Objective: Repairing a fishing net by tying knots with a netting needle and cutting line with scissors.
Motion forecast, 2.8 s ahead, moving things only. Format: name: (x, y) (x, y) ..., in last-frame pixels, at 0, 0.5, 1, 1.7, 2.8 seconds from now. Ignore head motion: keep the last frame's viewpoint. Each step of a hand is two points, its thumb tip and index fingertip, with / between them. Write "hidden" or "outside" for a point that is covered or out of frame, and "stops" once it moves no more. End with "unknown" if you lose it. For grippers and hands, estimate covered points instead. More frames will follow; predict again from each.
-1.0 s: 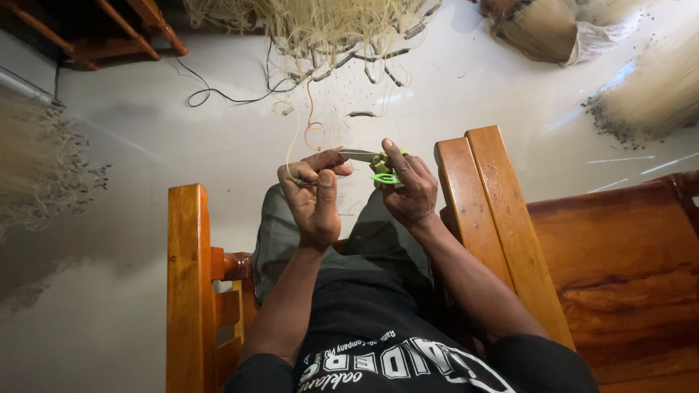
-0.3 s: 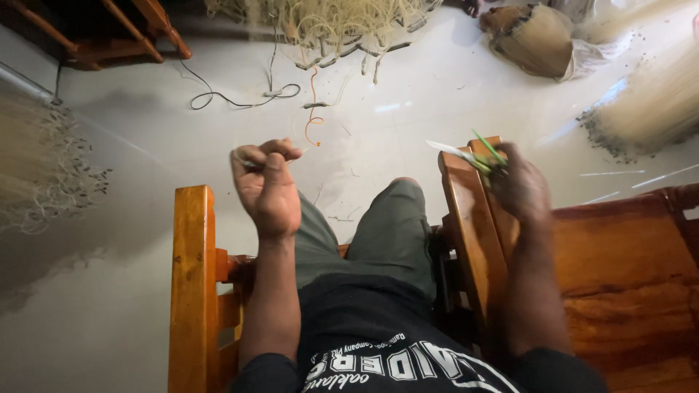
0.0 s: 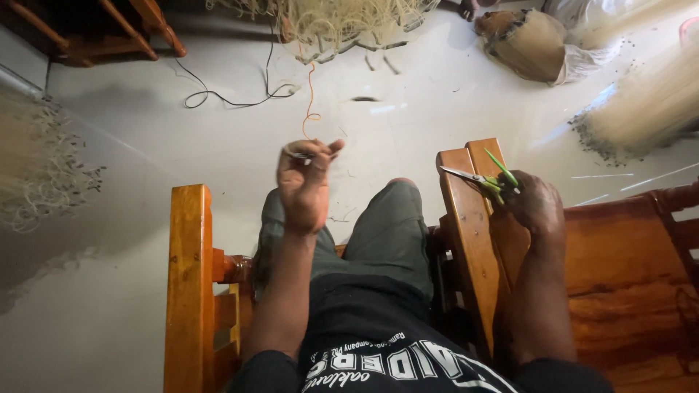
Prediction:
green netting needle: (502, 169) (551, 130) (480, 172) (591, 149) (691, 167)
fishing net line with metal sinkers: (299, 156) (390, 150) (434, 177) (374, 178) (307, 178)
left hand: (322, 156)/(313, 152) (428, 167)/(415, 155) (473, 206)/(450, 177) (409, 177)/(398, 180) (339, 176)/(318, 174)
right hand: (503, 191)/(501, 178) (537, 145)/(548, 142) (474, 178)/(464, 162) (598, 166)/(600, 133) (674, 189)/(641, 165)

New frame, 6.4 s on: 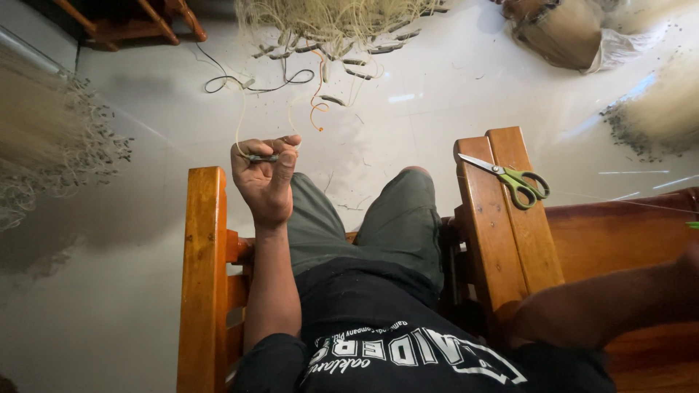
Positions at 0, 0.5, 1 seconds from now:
green netting needle: hidden (494, 181) (411, 184)
fishing net line with metal sinkers: (262, 158) (336, 176) (354, 176)
left hand: (291, 153)/(269, 154) (366, 176)/(345, 175) (387, 175)/(366, 174)

